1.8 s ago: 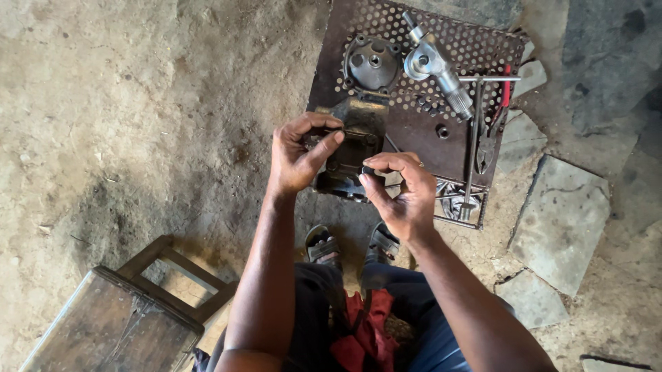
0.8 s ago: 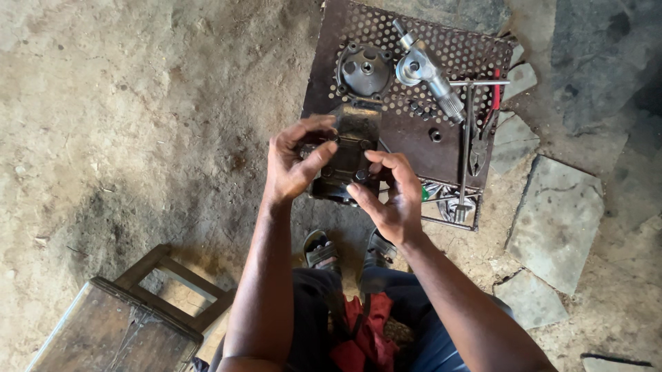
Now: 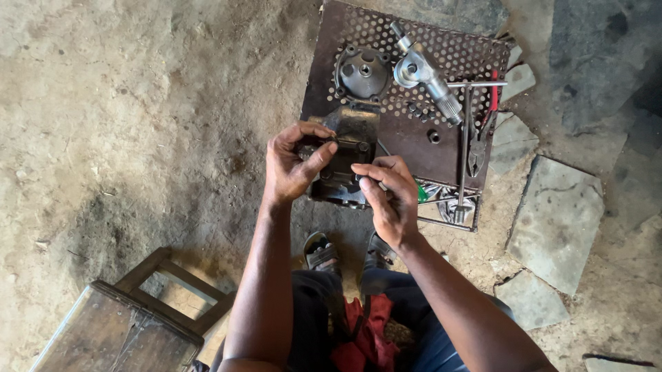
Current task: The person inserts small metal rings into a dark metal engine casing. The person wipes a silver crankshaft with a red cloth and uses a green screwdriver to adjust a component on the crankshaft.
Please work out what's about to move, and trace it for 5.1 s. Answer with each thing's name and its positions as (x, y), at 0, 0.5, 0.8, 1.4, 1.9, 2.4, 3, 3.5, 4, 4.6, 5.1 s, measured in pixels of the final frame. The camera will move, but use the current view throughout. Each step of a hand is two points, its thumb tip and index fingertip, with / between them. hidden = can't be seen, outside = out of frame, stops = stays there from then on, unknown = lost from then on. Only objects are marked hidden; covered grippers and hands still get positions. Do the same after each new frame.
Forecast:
left hand: (333, 147)/(326, 135) (331, 151)/(322, 130) (326, 148)/(329, 136) (330, 147)/(326, 137) (332, 147)/(325, 137) (333, 148)/(325, 137) (332, 148)/(328, 136) (329, 148)/(323, 134) (318, 140)/(323, 130) (326, 149)/(329, 135) (323, 147)/(329, 136)

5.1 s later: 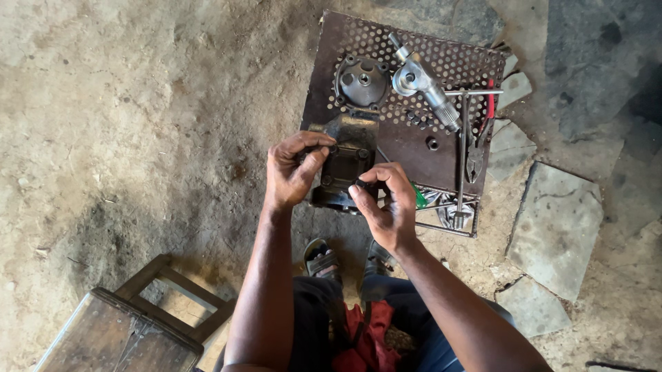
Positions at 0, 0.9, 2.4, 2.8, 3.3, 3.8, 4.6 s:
right hand: (354, 188)/(363, 180) (361, 191)/(361, 175) (360, 189)/(362, 181) (363, 189)/(359, 179) (361, 189)/(361, 175) (358, 189)/(365, 180) (447, 324)/(406, 246)

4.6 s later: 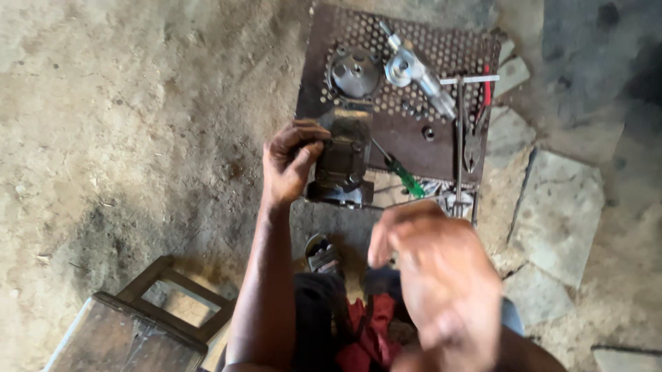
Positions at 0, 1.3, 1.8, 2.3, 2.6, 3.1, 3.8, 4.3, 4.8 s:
right hand: (441, 319)/(399, 240) outside (414, 147)/(420, 142) (351, 182)/(360, 176) (352, 183)/(352, 176) stops

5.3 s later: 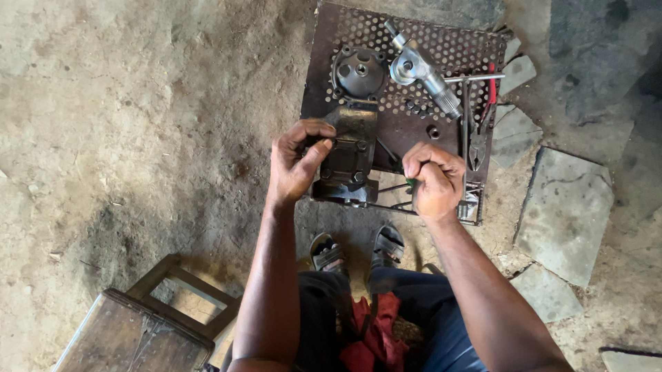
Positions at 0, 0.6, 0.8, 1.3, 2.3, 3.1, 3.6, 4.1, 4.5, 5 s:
small dark bolt: (333, 141) (333, 140) (333, 142) (331, 143) (336, 139) (339, 142) (344, 155) stops
left hand: (325, 145)/(329, 136) (327, 143)/(332, 133) (327, 144)/(332, 139) (324, 145)/(329, 136) (330, 175)/(333, 166) (329, 141)/(333, 134) (304, 135)/(293, 113) (318, 196)/(301, 177) (326, 195)/(312, 175) (325, 200)/(309, 182)
right hand: (421, 163)/(414, 174) (362, 180)/(359, 159) (363, 179)/(359, 162) (366, 162)/(369, 153) (371, 137)/(377, 131) (389, 132)/(393, 124) (457, 110)/(446, 116) (375, 139)/(382, 91) (367, 119)/(366, 92) (371, 110)/(366, 101)

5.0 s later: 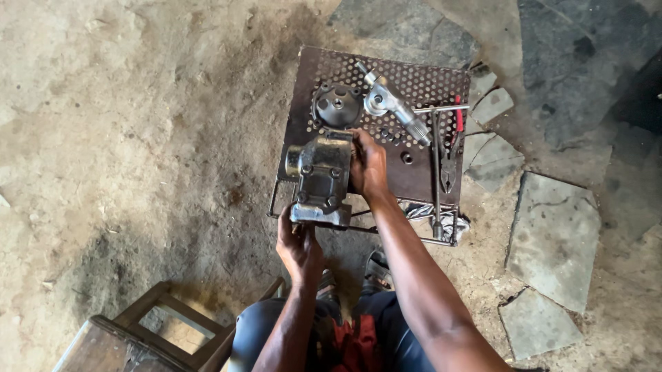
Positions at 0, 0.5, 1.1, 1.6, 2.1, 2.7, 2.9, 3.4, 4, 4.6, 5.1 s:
dark metal engine casing: (322, 180) (331, 179) (312, 173) (308, 173) (313, 181) (317, 179) stops
left hand: (308, 223)/(294, 206) (297, 230)/(284, 195) (258, 157)/(259, 145) (261, 138)/(278, 142) (284, 138)/(292, 144) (283, 106)/(290, 126) (263, 128)/(267, 137) (259, 168)/(264, 186) (266, 167)/(272, 183) (264, 163)/(268, 191) (268, 172)/(272, 184)
right hand: (349, 141)/(344, 133) (354, 143)/(353, 130) (370, 174)/(372, 161) (354, 198)/(370, 196) (351, 209)/(365, 213) (348, 208)/(360, 212) (349, 208)/(363, 209) (395, 164)/(397, 164) (385, 171)/(389, 171) stops

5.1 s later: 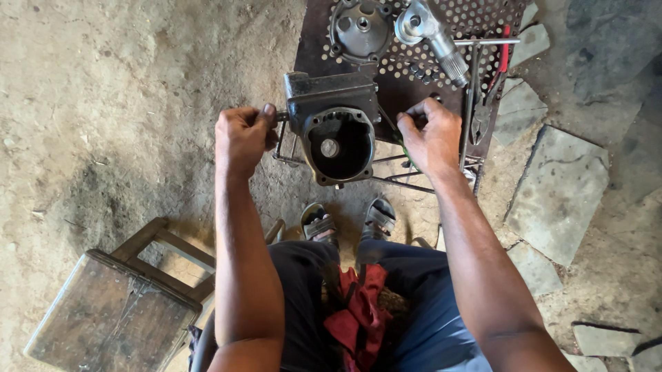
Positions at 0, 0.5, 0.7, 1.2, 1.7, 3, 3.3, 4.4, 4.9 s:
left hand: (269, 107)/(274, 123) (266, 98)/(267, 137) (270, 104)/(276, 119) (269, 106)/(274, 123) (274, 106)/(275, 123) (273, 105)/(274, 125) (268, 93)/(269, 132) (268, 104)/(271, 136) (265, 106)/(272, 136)

